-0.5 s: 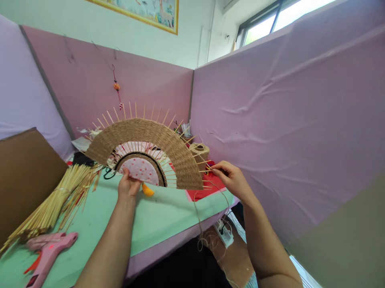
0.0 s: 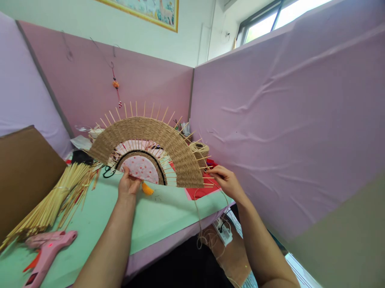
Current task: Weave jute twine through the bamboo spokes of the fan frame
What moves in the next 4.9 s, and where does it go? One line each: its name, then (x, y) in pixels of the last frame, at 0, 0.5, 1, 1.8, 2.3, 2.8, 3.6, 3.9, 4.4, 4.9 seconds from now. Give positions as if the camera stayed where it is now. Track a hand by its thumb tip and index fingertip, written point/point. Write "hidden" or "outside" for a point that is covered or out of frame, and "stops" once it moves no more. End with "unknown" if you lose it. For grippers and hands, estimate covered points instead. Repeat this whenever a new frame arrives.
woven jute fan with bamboo spokes: (144, 146) (139, 147) (141, 147) (141, 148) (146, 149) (155, 154) (163, 159) (164, 157) (162, 158) (163, 160)
strand of jute twine: (210, 174) (208, 176) (211, 178) (204, 186) (207, 188) (206, 187) (209, 195) (210, 198) (214, 198) (214, 196)
left hand: (125, 167)/(129, 161) (122, 167)/(127, 161) (123, 167)/(129, 161) (125, 167)/(129, 161) (129, 169)/(133, 162) (142, 176)/(144, 171) (189, 153)/(197, 151) (189, 153)/(197, 150) (191, 152)/(197, 150) (192, 182)/(190, 176)
right hand: (211, 174)/(206, 174) (211, 179)/(206, 176) (214, 181)/(208, 177) (204, 188)/(199, 188) (200, 186)/(200, 191) (197, 186)/(200, 195) (204, 190)/(201, 196) (207, 198)/(206, 196) (215, 200)/(211, 197) (213, 197)/(207, 198)

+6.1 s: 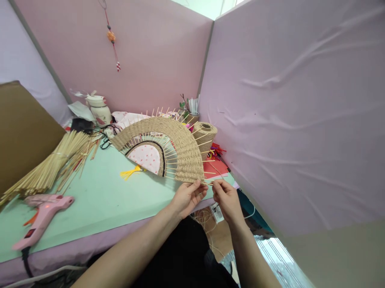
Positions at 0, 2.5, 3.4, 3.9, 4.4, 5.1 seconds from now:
pink hot glue gun: (46, 210) (82, 207) (173, 208) (175, 207) (177, 208) (178, 208)
left hand: (202, 179)/(203, 184) (80, 217)/(100, 216) (182, 215)/(179, 220) (185, 213)/(185, 219) (184, 215)/(185, 211) (183, 217)/(184, 211)
right hand: (214, 181)/(211, 186) (201, 190)/(196, 184) (204, 188)/(197, 181) stops

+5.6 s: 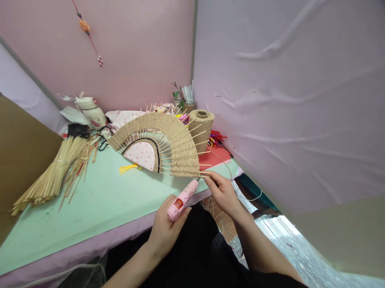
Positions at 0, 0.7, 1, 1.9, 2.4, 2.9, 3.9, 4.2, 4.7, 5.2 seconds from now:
woven jute fan with bamboo spokes: (152, 137) (151, 137) (151, 137) (148, 145) (149, 143) stops
pink hot glue gun: (182, 200) (183, 200) (183, 200) (65, 224) (48, 224) stops
left hand: (187, 208)/(190, 203) (187, 208)/(188, 204) (187, 208)/(189, 205) (67, 233)/(64, 230) (121, 214)/(117, 204) (190, 172)/(190, 172) (190, 174)/(193, 173) (189, 175)/(192, 175) (190, 176)/(193, 176) (190, 176)/(195, 180)
right hand: (205, 178)/(197, 171) (205, 178)/(198, 170) (204, 178)/(197, 170) (204, 182)/(202, 178) (203, 181)/(200, 176) (207, 183)/(205, 176) (200, 176)/(197, 179) (201, 176)/(198, 178) (200, 177)/(200, 182) (199, 178)/(202, 184)

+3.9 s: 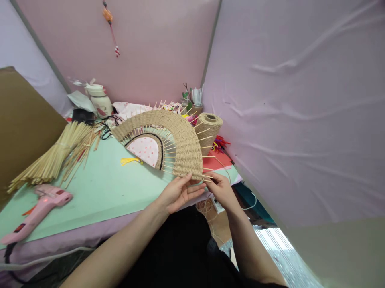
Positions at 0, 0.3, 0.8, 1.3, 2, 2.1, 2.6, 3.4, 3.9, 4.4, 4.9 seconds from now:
strand of jute twine: (208, 179) (208, 180) (207, 180) (207, 180) (208, 181) (208, 180) (212, 179) (213, 171) (206, 168) (215, 159) (210, 153)
left hand: (192, 174)/(196, 174) (191, 174)/(194, 175) (193, 176)/(195, 177) (192, 176)/(197, 181) (194, 177)/(196, 178) (197, 177)/(197, 178) (198, 179)/(199, 179) (197, 180)/(199, 180) (194, 174)/(198, 173) (196, 177)/(196, 177) (195, 178)/(198, 178)
right hand: (203, 177)/(199, 180) (204, 178)/(200, 179) (202, 179)/(202, 183) (201, 179)/(203, 185) (205, 178)/(204, 182) (206, 177)/(206, 181) (213, 179)/(213, 181) (215, 171)/(214, 173) (203, 165)/(204, 170) (216, 159)/(215, 160) (212, 151)/(211, 153)

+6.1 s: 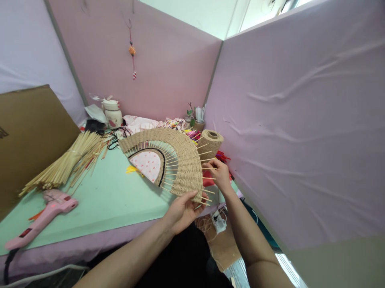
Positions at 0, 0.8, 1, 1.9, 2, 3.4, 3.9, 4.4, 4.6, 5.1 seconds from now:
woven jute fan with bamboo spokes: (161, 150) (160, 152) (160, 153) (147, 155) (148, 159) (142, 173) (154, 172) (147, 159) (151, 163) (151, 161)
strand of jute twine: (208, 165) (203, 164) (203, 164) (205, 161) (197, 162) (198, 154) (196, 147) (171, 157) (171, 161) (176, 166)
left hand: (197, 192)/(200, 191) (148, 172)/(153, 169) (153, 172)/(154, 166) (129, 180)/(134, 177) (129, 182)/(133, 179) (114, 196)/(122, 194) (130, 191)/(137, 188) (137, 177)/(145, 176) (146, 180)/(151, 182) (154, 197)/(156, 171)
right hand: (204, 164)/(208, 169) (201, 161)/(202, 165) (202, 161)/(203, 165) (205, 159)/(212, 167) (197, 160)/(204, 168) (199, 155)/(199, 157) (189, 148)/(193, 148) (161, 119)/(164, 112) (161, 128)/(161, 121) (165, 131)/(166, 127)

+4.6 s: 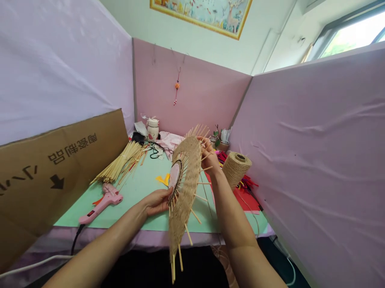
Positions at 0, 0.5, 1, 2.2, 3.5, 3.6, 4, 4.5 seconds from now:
woven jute fan with bamboo spokes: (185, 174) (188, 172) (185, 173) (173, 177) (167, 177) stops
strand of jute twine: (203, 176) (207, 182) (203, 182) (194, 169) (202, 153) (203, 153) (203, 160) (205, 159)
left hand: (177, 189)/(181, 192) (190, 205)/(191, 182) (195, 209)/(192, 180) (177, 152)/(180, 135) (176, 155)/(183, 139) (176, 154)/(183, 140) (176, 153)/(177, 130) (176, 154)/(182, 137)
right hand: (198, 145)/(198, 139) (201, 148)/(201, 145) (197, 147)/(197, 145) (180, 143)/(181, 138) (180, 111)/(182, 114) (181, 110)/(182, 113) (191, 129)/(193, 133) (189, 118)/(191, 123)

